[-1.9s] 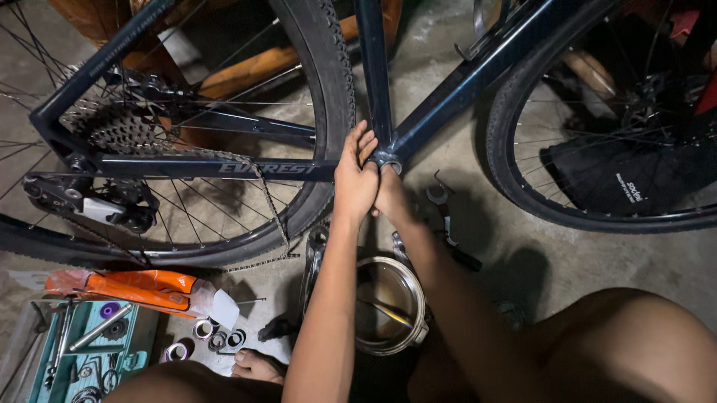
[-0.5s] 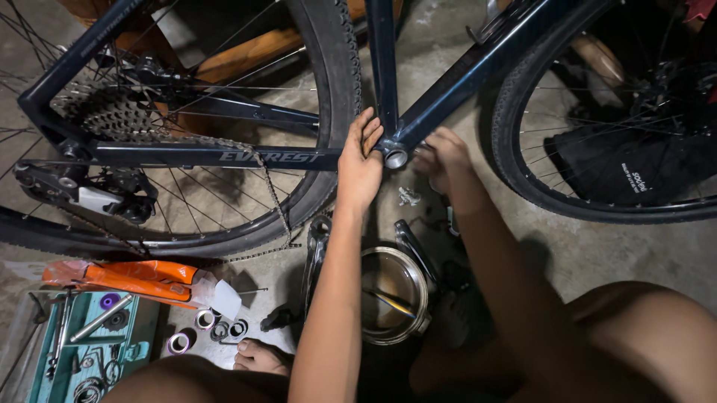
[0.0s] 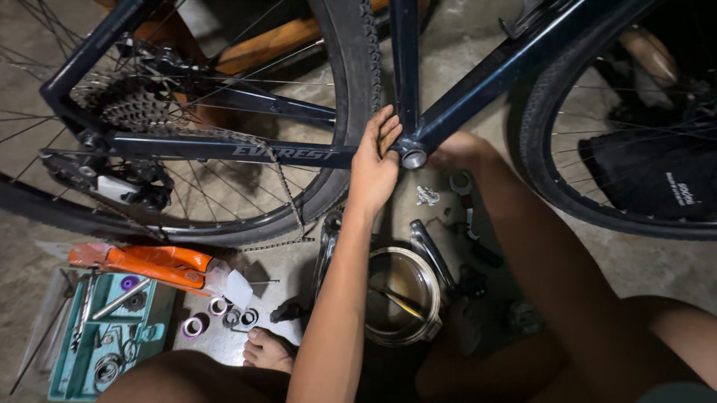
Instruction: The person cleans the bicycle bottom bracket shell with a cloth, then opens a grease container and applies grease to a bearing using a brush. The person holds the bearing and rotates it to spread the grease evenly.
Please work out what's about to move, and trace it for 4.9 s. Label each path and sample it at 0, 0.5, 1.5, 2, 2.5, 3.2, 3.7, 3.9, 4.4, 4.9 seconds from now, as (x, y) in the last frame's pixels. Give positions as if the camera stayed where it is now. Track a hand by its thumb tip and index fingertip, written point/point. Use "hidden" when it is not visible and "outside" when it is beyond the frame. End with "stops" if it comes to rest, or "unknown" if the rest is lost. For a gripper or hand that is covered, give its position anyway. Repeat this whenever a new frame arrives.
small crumpled white cloth: hidden (417, 180) (371, 280) (395, 272) (371, 275) (387, 266) (372, 273) (372, 268) (390, 251) (366, 251)
left hand: (391, 159)/(389, 107) (329, 171)/(366, 142) (310, 226)/(361, 187) (383, 225)/(370, 187) (363, 253)/(346, 182) (356, 224)/(387, 190) (366, 223)/(367, 183) (365, 221)/(367, 187) (382, 216)/(381, 185) (348, 224)/(340, 184)
right hand: (418, 135)/(409, 139) (419, 187)/(419, 174) (379, 269)/(376, 255) (402, 257)/(392, 235) (379, 272)/(383, 250) (401, 261)/(398, 245) (385, 262)/(380, 246) (373, 263)/(373, 240) (384, 241)/(388, 230) (374, 248)/(376, 235)

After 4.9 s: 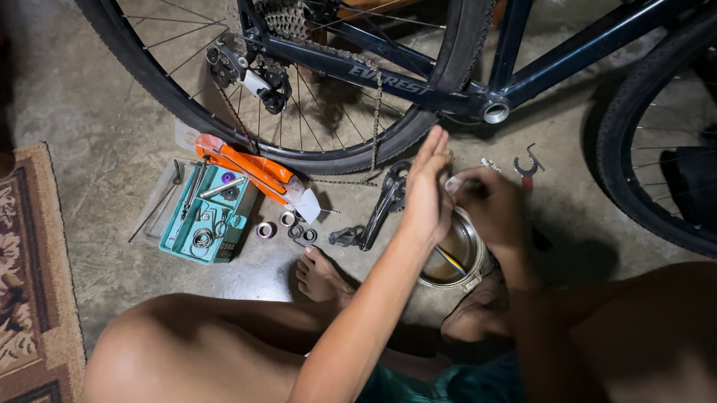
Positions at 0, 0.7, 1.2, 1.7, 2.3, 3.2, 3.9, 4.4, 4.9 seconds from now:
small crumpled white cloth: (454, 184) (416, 155) (354, 169) (327, 194) stops
orange and white plastic packet: (253, 171) (253, 171) (253, 171) (257, 169) (263, 151) (303, 111) (368, 106) (421, 120) (493, 113)
left hand: (443, 157)/(437, 129) (411, 140)/(406, 107) (306, 154)/(310, 147) (287, 182)/(264, 188) (258, 152)/(259, 151) (249, 121)/(253, 131) (307, 126)/(301, 114) (351, 124)/(344, 117) (427, 132)/(419, 122)
right hand: (455, 189)/(458, 179) (424, 146)/(414, 140) (369, 163)/(363, 155) (356, 196)/(356, 188) (348, 192)/(354, 165) (349, 110)/(341, 97) (421, 107)/(411, 110) (475, 120)/(462, 112) (556, 115)/(545, 102)

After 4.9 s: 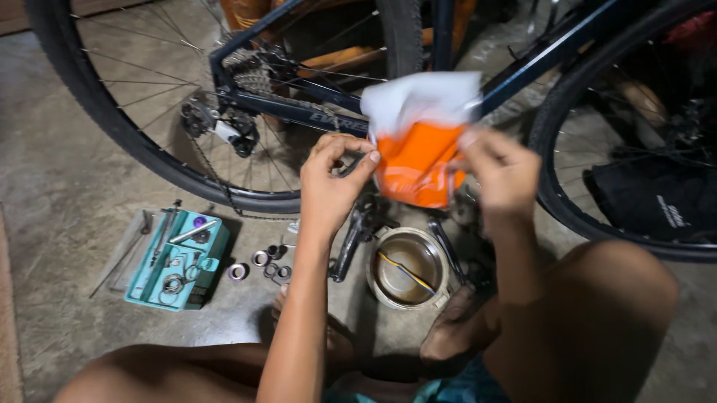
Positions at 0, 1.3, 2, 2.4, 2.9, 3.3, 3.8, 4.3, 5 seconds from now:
orange and white plastic packet: (420, 140) (582, 255) (581, 288) stops
jar of amber grease: hidden hidden hidden hidden (489, 321) (503, 319) (508, 310) (535, 257) (510, 155)
round white jar lid: hidden hidden hidden hidden (491, 319) (505, 317) (511, 307) (539, 252) (516, 143)
left hand: (373, 158)/(366, 150) (471, 166)/(468, 157) (460, 174)/(458, 167) (474, 226)/(478, 220) (491, 283)/(496, 279) (491, 308)/(494, 303) (490, 298)/(492, 288) (516, 251)/(520, 237) (487, 145)/(484, 130)
right hand: (469, 140)/(461, 131) (598, 270)/(588, 266) (531, 316)/(533, 312) (517, 331)/(520, 328) (505, 336)/(508, 338) (519, 332)/(517, 328) (529, 322)/(524, 319) (563, 268)/(559, 261) (546, 153)/(540, 144)

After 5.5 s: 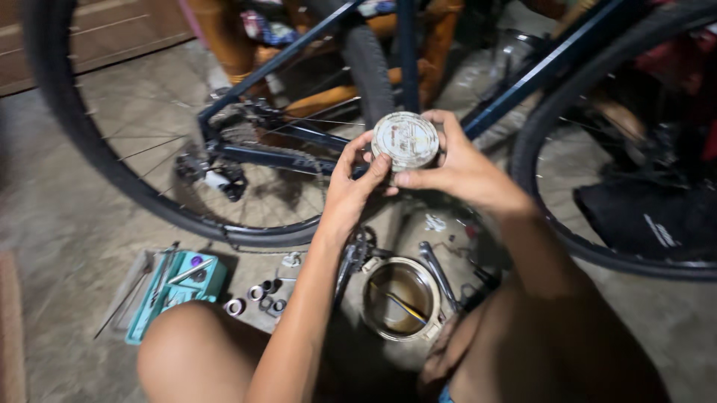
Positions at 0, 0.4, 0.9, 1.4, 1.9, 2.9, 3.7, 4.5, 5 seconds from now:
jar of amber grease: (404, 150) (359, 185) (385, 179) (403, 189) (410, 199) (414, 167) (418, 177) (413, 156) (411, 160)
round white jar lid: (404, 139) (356, 175) (381, 171) (400, 181) (402, 185) (403, 149) (406, 150) (366, 133) (342, 123)
left hand: (385, 158)/(377, 135) (363, 212)/(331, 145) (398, 202)/(395, 141) (418, 198)/(415, 151) (409, 221)/(431, 161) (422, 156)/(408, 109) (421, 155)/(413, 118) (386, 92)/(391, 82) (294, 77)/(359, 109)
right hand: (400, 176)/(419, 116) (360, 213)/(364, 149) (371, 219)/(379, 147) (379, 227)/(395, 156) (405, 232)/(393, 163) (395, 194)/(418, 131) (440, 168)/(408, 145) (452, 158)/(410, 138) (450, 150)/(394, 150)

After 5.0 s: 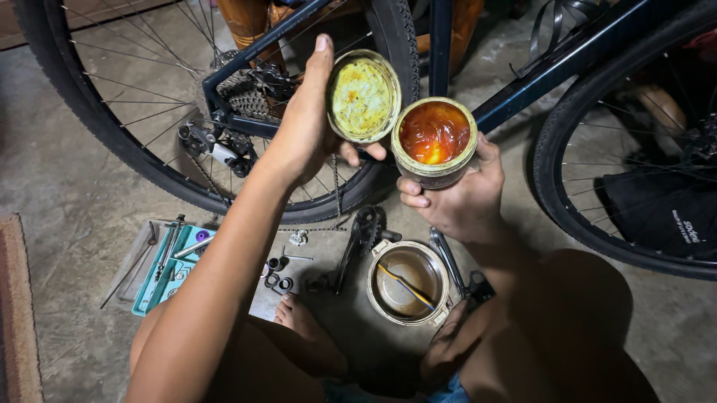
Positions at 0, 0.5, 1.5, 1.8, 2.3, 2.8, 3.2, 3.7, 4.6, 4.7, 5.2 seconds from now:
jar of amber grease: (435, 141) (371, 120) (225, 224) (205, 248) (202, 269) (224, 272) (239, 271) (293, 254) (426, 257) (437, 262) (431, 273)
round white jar lid: (363, 96) (283, 107) (153, 394) hidden hidden hidden hidden hidden hidden hidden hidden
steel ring bearing: hidden hidden (159, 294) (159, 294) (159, 294) (159, 294) (151, 291) (131, 226) (415, 269) (430, 276) (417, 240)
left hand: (314, 41)/(382, 82) (228, 74)/(272, 90) outside outside (173, 354)/(160, 353) (180, 297)/(165, 293) (160, 290)/(151, 287) (112, 246)/(129, 232) (387, 249)/(411, 274) (399, 252)/(423, 278) (386, 269)/(416, 241)
right hand: (479, 131)/(416, 130) (412, 107)/(351, 113) (244, 204)/(216, 227) (221, 227)/(195, 250) (213, 242)/(197, 270) (234, 251)/(224, 269) (249, 250)/(235, 269) (311, 236)/(289, 246) (465, 249)/(410, 244) (476, 255)/(423, 246) (475, 261)/(426, 251)

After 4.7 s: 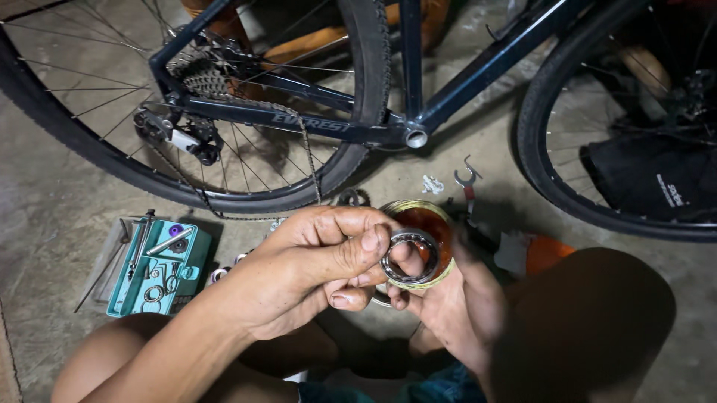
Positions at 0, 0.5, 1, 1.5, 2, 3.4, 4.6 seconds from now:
jar of amber grease: (421, 240) (416, 254) (374, 253) (333, 275) (335, 295) (392, 241) (385, 259)
steel ring bearing: (410, 256) (397, 219) (377, 232) (345, 221) (350, 223) (347, 213) (368, 223)
left hand: (377, 234)/(404, 258) (367, 251)/(397, 221) (349, 245)/(375, 231) (328, 221)/(345, 220) (332, 221)/(351, 220) (327, 212)/(342, 208) (351, 225)/(370, 220)
right hand: (460, 230)/(407, 224) (460, 236)/(411, 229) (434, 234)/(390, 230) (359, 254)/(350, 255) (349, 282)/(351, 280) (403, 231)/(401, 227) (414, 279)/(399, 269)

